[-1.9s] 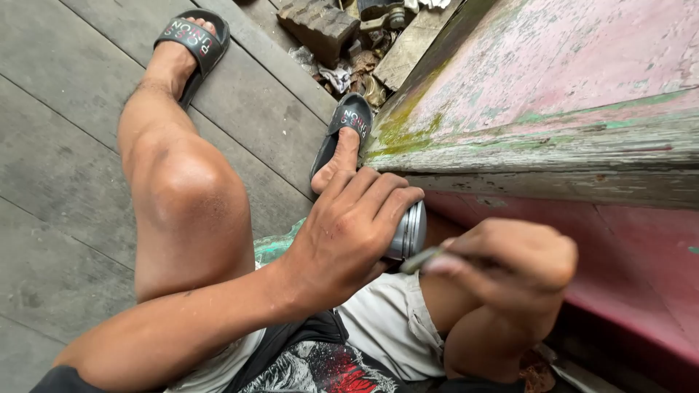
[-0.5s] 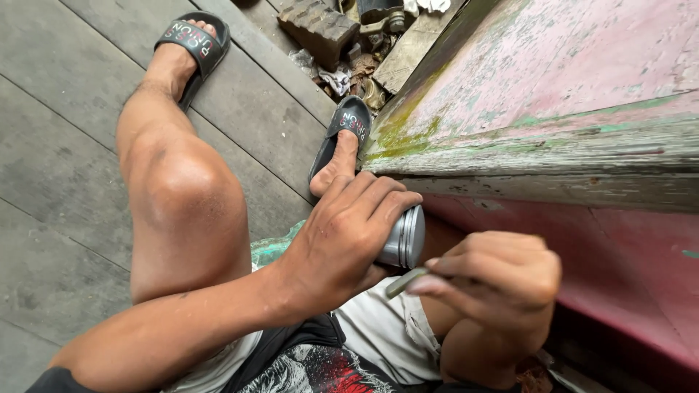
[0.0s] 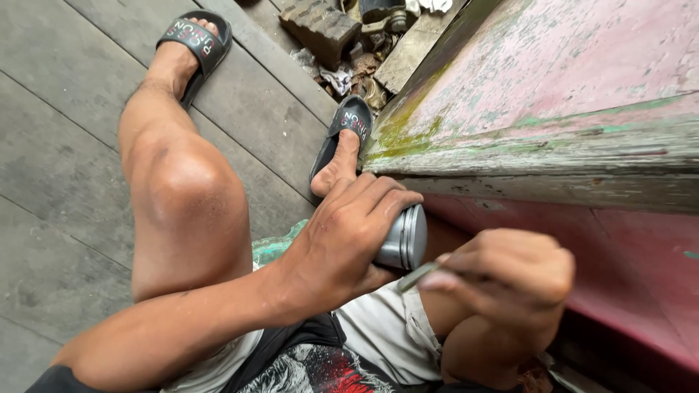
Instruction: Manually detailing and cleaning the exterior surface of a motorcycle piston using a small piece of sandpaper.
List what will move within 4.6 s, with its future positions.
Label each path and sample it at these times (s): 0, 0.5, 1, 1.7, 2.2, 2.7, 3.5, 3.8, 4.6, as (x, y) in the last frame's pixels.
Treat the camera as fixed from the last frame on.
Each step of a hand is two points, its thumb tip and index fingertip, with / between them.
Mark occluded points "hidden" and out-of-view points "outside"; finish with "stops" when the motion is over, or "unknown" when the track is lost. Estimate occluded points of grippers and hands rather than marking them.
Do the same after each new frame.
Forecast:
sandpaper-wrapped yellow stick: (431, 270) (433, 273) (439, 281) (445, 268) (430, 273) (425, 278) (429, 273) (449, 262) (438, 273)
left hand: (392, 260)/(417, 197) (399, 274)/(416, 204) (404, 290)/(418, 228) (410, 279)/(417, 207) (405, 283)/(409, 209) (398, 281)/(409, 208) (400, 233)/(413, 190) (404, 230)/(418, 191) (409, 233)/(423, 196)
right hand: (422, 288)/(446, 273) (427, 292)/(449, 276) (430, 303)/(450, 280) (439, 280)/(462, 271) (417, 297)/(440, 278) (408, 298)/(435, 276) (421, 291)/(442, 271) (435, 276)/(464, 260) (429, 288)/(451, 272)

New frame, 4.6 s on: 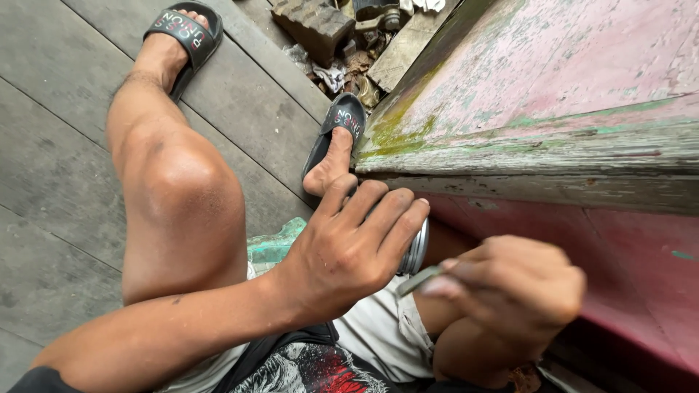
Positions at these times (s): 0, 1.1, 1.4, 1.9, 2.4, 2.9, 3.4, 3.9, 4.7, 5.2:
silver motorcycle piston: (404, 243) (406, 245) (406, 235) (418, 229) (415, 246) (405, 245) (400, 245) (400, 249) stops
sandpaper-wrapped yellow stick: (435, 273) (434, 279) (456, 238) (477, 224) (467, 237) (487, 244) (446, 278) (435, 286) (430, 283) (441, 277)
left hand: (406, 232)/(421, 195) (406, 234)/(421, 192) (402, 263)/(426, 195) (417, 275)/(437, 183) (433, 305)/(454, 210) (429, 299)/(436, 227) (418, 289)/(423, 220) (405, 288)/(423, 214) (404, 281)/(420, 206) (404, 284)/(420, 205)
right hand: (426, 287)/(448, 271) (412, 302)/(436, 268) (417, 299)/(454, 192) (431, 272)/(477, 182) (437, 292)/(458, 202) (507, 256)/(486, 222) (424, 322)/(442, 268) (406, 336)/(442, 285) (401, 321)/(436, 281) (415, 312)/(446, 276)

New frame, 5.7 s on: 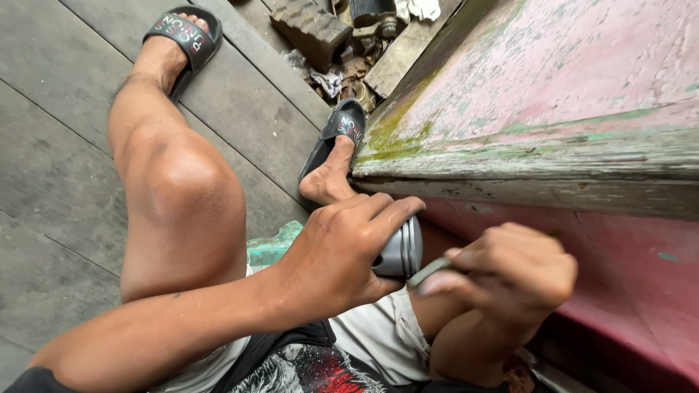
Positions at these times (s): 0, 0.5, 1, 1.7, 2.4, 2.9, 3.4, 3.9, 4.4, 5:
sandpaper-wrapped yellow stick: (443, 264) (445, 261) (450, 260) (417, 282) (453, 264) (460, 264) (444, 271) (421, 289) (437, 283) (419, 290)
left hand: (393, 279)/(417, 201) (381, 272)/(417, 199) (384, 265)/(419, 201) (393, 243)/(420, 198) (401, 241)/(432, 201) (401, 237)/(424, 198) (406, 238)/(426, 202) (409, 241)/(424, 206) stops
right hand: (414, 292)/(451, 263) (413, 287)/(454, 262) (419, 284)/(459, 260) (386, 316)/(428, 282) (422, 291)/(463, 264) (429, 289)/(473, 263) (418, 303)/(452, 273) (391, 328)/(432, 293) (412, 320)/(444, 286) (390, 331)/(431, 294)

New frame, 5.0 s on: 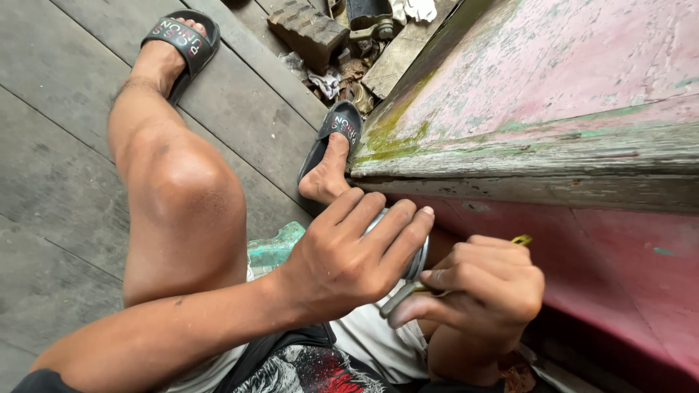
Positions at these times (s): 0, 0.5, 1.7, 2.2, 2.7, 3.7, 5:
silver motorcycle piston: (400, 245) (400, 249) (397, 232) (421, 253) (402, 259) (388, 248) (385, 255)
sandpaper-wrapped yellow stick: (418, 287) (433, 285) (449, 233) (488, 257) (493, 231) (439, 255) (437, 258)
left hand: (409, 238)/(424, 206) (407, 245)/(424, 211) (421, 277)/(417, 201) (426, 305)/(428, 179) (419, 306)/(428, 229) (387, 267)/(404, 205) (369, 260)/(398, 216)
right hand: (390, 328)/(430, 291) (403, 331)/(439, 291) (430, 304)/(449, 170) (444, 297)/(464, 197) (497, 284)/(482, 211) (413, 267)/(450, 253) (409, 270)/(447, 253)

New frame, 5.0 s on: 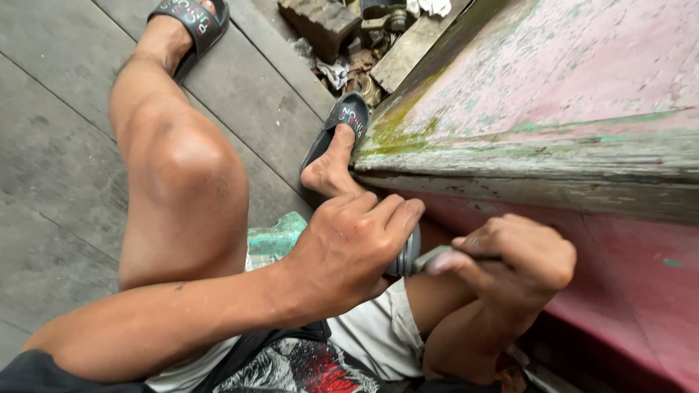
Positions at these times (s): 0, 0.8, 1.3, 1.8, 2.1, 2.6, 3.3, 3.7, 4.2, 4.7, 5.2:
sandpaper-wrapped yellow stick: (448, 253) (447, 254) (447, 247) (449, 239) (446, 252) (444, 255) (432, 267) (446, 249) (452, 243) (439, 262) (436, 267)
left hand: (378, 252)/(411, 209) (380, 247)/(411, 207) (397, 233)/(417, 187) (394, 225)/(400, 215) (390, 222)/(395, 219) (395, 226)/(399, 219) (393, 226)/(398, 210) (392, 229)/(398, 215) (390, 238)/(406, 213) (388, 253)/(401, 218) (399, 262)/(402, 223)
right hand: (419, 265)/(458, 249) (420, 264)/(455, 252) (420, 258)/(461, 245) (439, 242)/(470, 240) (419, 261)/(458, 250) (420, 262)/(456, 252) (413, 287)/(440, 271) (420, 260)/(456, 249) (440, 250)/(471, 239) (421, 278)/(448, 264) (419, 291)/(442, 273)

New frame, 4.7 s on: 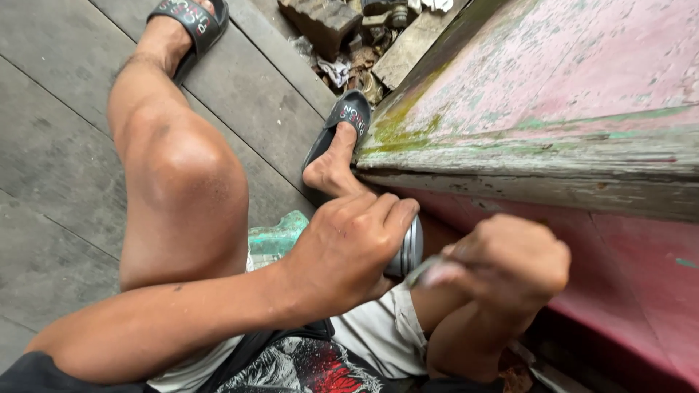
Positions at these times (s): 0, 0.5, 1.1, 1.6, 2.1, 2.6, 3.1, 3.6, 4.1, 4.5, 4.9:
sandpaper-wrapped yellow stick: (439, 262) (436, 268) (439, 262) (446, 249) (446, 252) (450, 247) (439, 259) (432, 267) (424, 273) (434, 257) (424, 268)
left hand: (387, 253)/(400, 218) (399, 263)/(402, 222) (398, 263)/(399, 226) (407, 262)/(397, 225) (405, 271)/(396, 228) (406, 271)/(400, 229) (403, 270)/(394, 226) (401, 274)/(393, 223) (397, 268)/(394, 221) (390, 230)/(399, 207) (394, 221)/(405, 194)
right hand: (421, 278)/(449, 264) (419, 292)/(443, 274) (422, 280)/(452, 266) (428, 252)/(461, 248) (430, 268)/(460, 246) (428, 262)/(464, 242) (425, 275)/(446, 261) (410, 293)/(442, 268) (399, 306)/(434, 276) (410, 274)/(445, 254) (398, 298)/(430, 272)

